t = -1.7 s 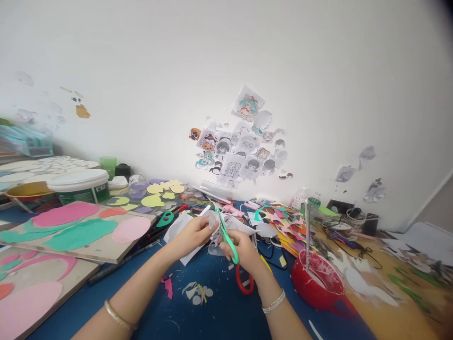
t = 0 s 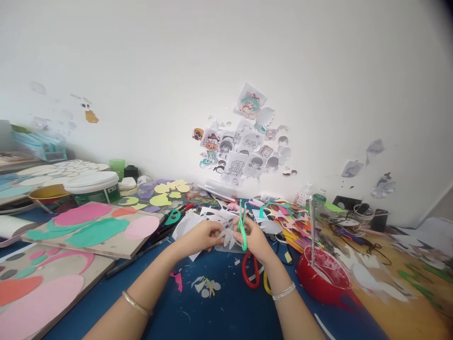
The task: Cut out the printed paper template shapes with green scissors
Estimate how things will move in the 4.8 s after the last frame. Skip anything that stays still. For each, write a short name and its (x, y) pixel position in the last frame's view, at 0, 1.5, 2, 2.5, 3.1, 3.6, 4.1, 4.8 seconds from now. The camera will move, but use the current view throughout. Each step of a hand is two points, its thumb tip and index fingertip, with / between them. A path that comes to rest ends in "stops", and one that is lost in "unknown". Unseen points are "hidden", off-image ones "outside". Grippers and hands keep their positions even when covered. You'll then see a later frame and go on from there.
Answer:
green scissors: (242, 228) (218, 240) (220, 232) (222, 225) (248, 220) (246, 216) stops
printed white template sheet with cut-out holes: (225, 219) (225, 219) (225, 219) (198, 225) (226, 221) (237, 223) (242, 208) (253, 229)
small white paper cutout: (228, 234) (160, 244) (161, 255) (161, 255) hidden hidden hidden hidden
left hand: (225, 238)/(223, 241) (157, 235)/(166, 235) unknown
right hand: (233, 235)/(234, 225) (211, 253)/(210, 242) unknown

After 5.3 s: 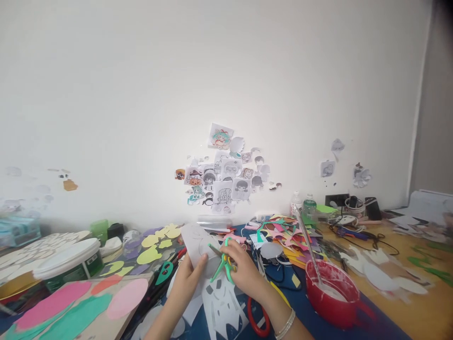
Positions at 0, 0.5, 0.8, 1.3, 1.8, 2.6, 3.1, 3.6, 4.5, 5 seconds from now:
green scissors: (224, 258) (226, 256) (229, 253) (226, 259) (230, 256) (255, 236) (249, 242) (231, 261) (224, 261) (223, 260)
printed white template sheet with cut-out holes: (212, 269) (203, 259) (207, 257) (207, 265) (212, 268) (220, 239) (216, 239) (201, 230) (205, 238) (205, 238)
left hand: (206, 253)/(206, 246) (216, 267)/(219, 258) (217, 269)/(219, 260) (203, 261)/(200, 278) (198, 261)/(196, 258) unknown
right hand: (235, 270)/(217, 254) (238, 268)/(218, 247) (242, 264)/(224, 248) (233, 256)/(222, 255) (225, 263)/(223, 247) (243, 241)/(244, 231) (237, 250)/(236, 240) (224, 274)/(221, 264) (215, 270)/(215, 274) (215, 267)/(218, 273)

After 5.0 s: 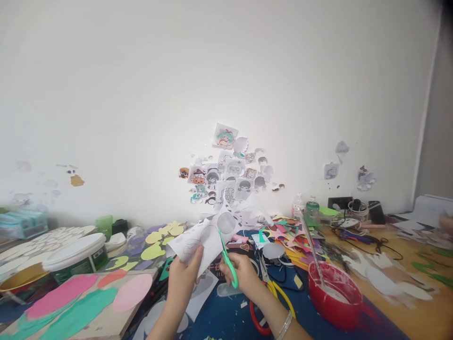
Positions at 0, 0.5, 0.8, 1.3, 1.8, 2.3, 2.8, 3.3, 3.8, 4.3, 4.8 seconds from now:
printed white template sheet with cut-out holes: (209, 236) (210, 238) (211, 239) (213, 239) (217, 243) (217, 244) (219, 246) (218, 248) (217, 250) (216, 249) (211, 246)
left hand: (204, 246)/(201, 250) (204, 247)/(201, 250) (205, 247)/(201, 249) (205, 247)/(201, 247) (206, 249)/(203, 249) (205, 251)/(203, 251) (207, 254)/(205, 254) (208, 255)/(206, 257) (207, 257)/(206, 258) (198, 246)/(204, 246) (222, 268)/(215, 269)
right hand: (218, 265)/(221, 271) (220, 264)/(222, 271) (221, 263)/(223, 269) (222, 264)/(224, 270) (225, 263)/(230, 273) (226, 265)/(230, 275) (230, 265)/(230, 273) (230, 265)/(232, 273) (231, 268)/(229, 273) (229, 266)/(229, 270) (221, 268)/(222, 268)

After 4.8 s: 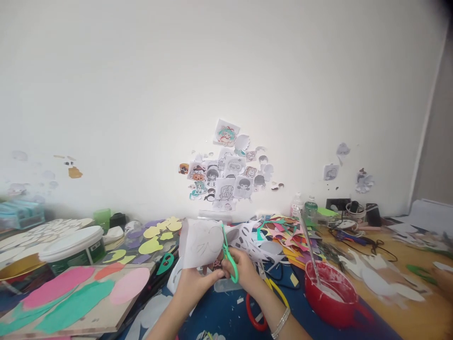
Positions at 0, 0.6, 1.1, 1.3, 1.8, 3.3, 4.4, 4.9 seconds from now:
green scissors: (228, 252) (223, 259) (225, 257) (225, 258) (225, 257) (225, 263) stops
printed white template sheet with cut-out holes: (210, 242) (197, 246) (198, 243) (198, 242) (198, 242) (197, 248) (201, 246) (207, 244)
left hand: (221, 264)/(213, 264) (210, 246)/(208, 266) (212, 246)/(209, 262) (211, 247)/(209, 261) (211, 248)/(208, 257) (208, 249)/(206, 250) (205, 248)/(203, 248) (210, 253)/(208, 251)
right hand: (220, 264)/(220, 264) (217, 270)/(215, 266) (219, 268)/(217, 265) (219, 268)/(216, 265) (218, 269)/(217, 267) (221, 276)/(219, 274) (221, 280)/(219, 275) (224, 280)/(218, 275)

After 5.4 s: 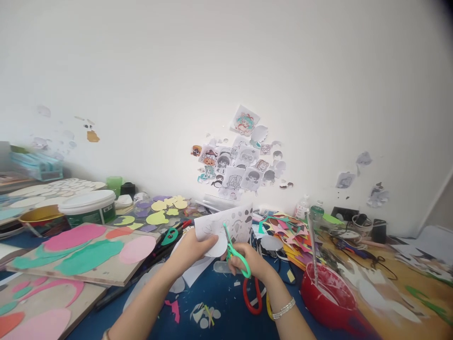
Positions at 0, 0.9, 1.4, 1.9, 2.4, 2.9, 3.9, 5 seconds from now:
green scissors: (233, 250) (233, 248) (233, 249) (232, 251) (231, 254) (230, 257) (230, 260) (237, 248)
printed white template sheet with cut-out holes: (222, 228) (224, 226) (224, 228) (224, 230) (222, 233) (219, 236) (219, 241) (226, 231)
left hand: (220, 237)/(216, 233) (220, 234)/(215, 246) (220, 237)/(216, 240) (219, 235)/(216, 240) (217, 238)/(217, 242) (216, 243)/(214, 247) (218, 247)/(212, 251) (218, 235)/(215, 230)
right hand: (230, 258)/(226, 265) (230, 256)/(228, 259) (229, 259)/(226, 259) (229, 263)/(227, 262) (229, 265)/(223, 264) (226, 270)/(224, 269) (225, 273)/(224, 272) (232, 254)/(226, 246)

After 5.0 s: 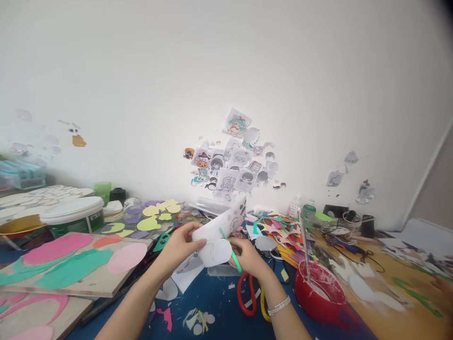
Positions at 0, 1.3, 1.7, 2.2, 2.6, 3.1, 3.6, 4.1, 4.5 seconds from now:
green scissors: (231, 250) (223, 249) (226, 248) (220, 248) (224, 247) (220, 247) (222, 250) stops
printed white template sheet with cut-out holes: (219, 234) (212, 240) (215, 237) (212, 237) (215, 237) (211, 236) stops
right hand: (225, 257)/(220, 249) (227, 257)/(217, 252) (216, 254)/(210, 251) (222, 256)/(216, 251) (214, 254)/(209, 249) (224, 255)/(217, 249) (211, 256)/(207, 251) stops

